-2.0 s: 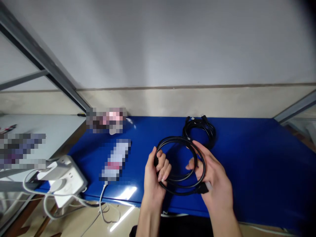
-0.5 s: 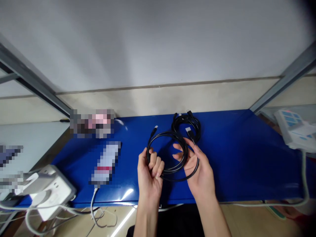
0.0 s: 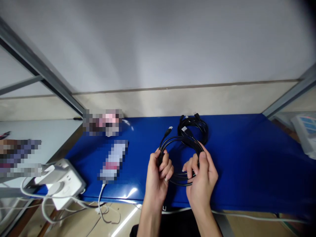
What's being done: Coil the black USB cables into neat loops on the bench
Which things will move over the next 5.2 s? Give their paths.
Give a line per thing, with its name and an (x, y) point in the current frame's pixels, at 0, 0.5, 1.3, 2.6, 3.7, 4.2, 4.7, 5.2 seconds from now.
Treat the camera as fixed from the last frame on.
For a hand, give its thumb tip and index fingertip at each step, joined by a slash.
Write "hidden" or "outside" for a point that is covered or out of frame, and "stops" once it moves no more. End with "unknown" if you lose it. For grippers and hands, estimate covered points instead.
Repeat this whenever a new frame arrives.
black USB cable: (181, 159) (191, 160) (185, 162) (180, 162) (178, 161) (172, 159) stops
left hand: (163, 148)/(165, 156) (175, 147)/(175, 160) (177, 148)/(166, 144) (168, 145)/(165, 154) (169, 147)/(169, 154) (163, 147)/(163, 146) (164, 149)/(162, 146) (167, 148)/(165, 144)
right hand: (203, 151)/(196, 143) (214, 151)/(208, 143) (203, 149)/(197, 142) (200, 150)/(190, 160) (197, 146)/(190, 154) (183, 151)/(181, 143) (184, 153)/(180, 145) (185, 151)/(181, 141)

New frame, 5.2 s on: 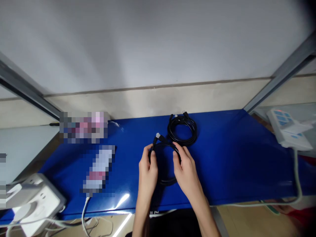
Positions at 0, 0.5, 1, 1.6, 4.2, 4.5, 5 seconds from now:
black USB cable: (164, 163) (172, 154) (184, 130) (182, 131) (156, 167) (157, 167) (159, 168)
bundle of coiled black cables: (182, 130) (182, 130) (182, 130) (182, 133) (151, 170) stops
left hand: (157, 151)/(155, 146) (160, 147)/(159, 143) (173, 126)/(175, 121) (171, 129)/(170, 120) (126, 157)/(130, 162) (142, 159)/(137, 167) (142, 161)/(138, 166)
right hand: (176, 152)/(171, 142) (184, 148)/(182, 140) (194, 127)/(193, 120) (187, 125)/(189, 122) unknown

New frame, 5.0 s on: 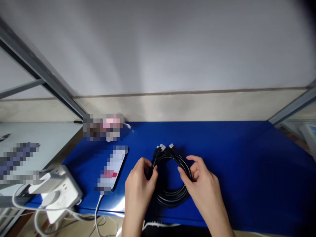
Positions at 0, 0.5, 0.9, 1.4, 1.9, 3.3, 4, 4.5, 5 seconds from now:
black USB cable: (171, 176) (176, 177) (185, 174) (191, 176) (189, 176) (182, 178) (162, 168) (168, 171) (191, 178)
left hand: (155, 166)/(150, 170) (159, 161)/(153, 167) (161, 158)/(168, 162) (174, 160)/(178, 169) (180, 165)/(176, 175) (153, 161)/(155, 175) (138, 168)/(145, 175) (152, 167)/(154, 152) (136, 166)/(146, 160)
right hand: (180, 166)/(186, 161) (188, 167)/(189, 174) (198, 158)/(202, 182) (208, 161)/(208, 180) (209, 162)/(209, 182) (204, 168)/(207, 191) (191, 168)/(202, 149) (174, 184)/(168, 172) (243, 199)/(214, 169)

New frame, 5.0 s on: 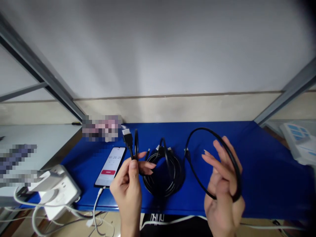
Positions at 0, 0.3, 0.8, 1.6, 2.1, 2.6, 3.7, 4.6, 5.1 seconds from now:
black USB cable: (180, 165) (182, 167) (188, 166) (176, 164) (177, 163) (184, 171) (179, 169) (180, 172) (184, 173)
left hand: (135, 157)/(143, 154) (142, 155)/(151, 159) (116, 173)/(133, 171) (132, 167)/(144, 151) (135, 155)/(146, 149) (113, 169)/(134, 152) (139, 156)/(148, 149) (127, 162)/(139, 148) (118, 166)/(133, 146)
right hand: (221, 178)/(200, 158) (210, 174)/(197, 156) (273, 184)/(269, 157) (199, 164)/(205, 141) (201, 175)/(198, 143) (265, 174)/(227, 149) (214, 166)/(200, 143) (244, 167)/(208, 144) (249, 174)/(225, 140)

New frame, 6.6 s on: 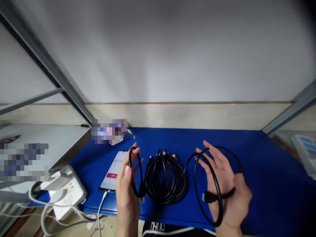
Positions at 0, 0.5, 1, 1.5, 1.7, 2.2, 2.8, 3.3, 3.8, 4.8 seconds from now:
black USB cable: (186, 178) (195, 183) (191, 179) (187, 173) (187, 173) (185, 174) (188, 177) (190, 178) (186, 171) (198, 169)
left hand: (129, 162)/(138, 151) (129, 163)/(136, 151) (134, 164)/(142, 159) (134, 157)/(139, 152) (133, 158)/(141, 155) (129, 161)/(138, 155) (114, 166)/(126, 152) (111, 166)/(124, 149) (117, 156)/(130, 143) (117, 151)/(130, 143)
right hand: (245, 170)/(212, 148) (284, 183)/(244, 159) (249, 166)/(229, 155) (236, 165)/(224, 159) (230, 164)/(219, 159) (245, 172)/(226, 161) (258, 182)/(233, 166) (285, 190)/(252, 163) (260, 168)/(231, 151) (300, 169)/(253, 148)

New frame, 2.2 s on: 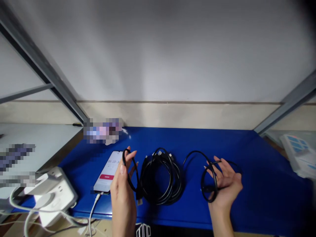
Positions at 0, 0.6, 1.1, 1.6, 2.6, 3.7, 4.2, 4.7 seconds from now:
black USB cable: (182, 174) (184, 176) (186, 177) (182, 170) (195, 168) (180, 165) (177, 167) (182, 167)
left hand: (123, 162)/(133, 155) (107, 167)/(121, 152) (103, 167)/(118, 149) (110, 157)/(125, 142) (110, 151)/(125, 143) (168, 162)/(177, 144) (161, 149)/(172, 143) (176, 155)/(167, 144)
right hand: (239, 170)/(221, 160) (251, 179)/(228, 164) (277, 187)/(246, 161) (254, 166)/(226, 149) (290, 166)/(246, 146) (171, 170)/(179, 140) (174, 176)/(185, 145) (176, 169)/(187, 143)

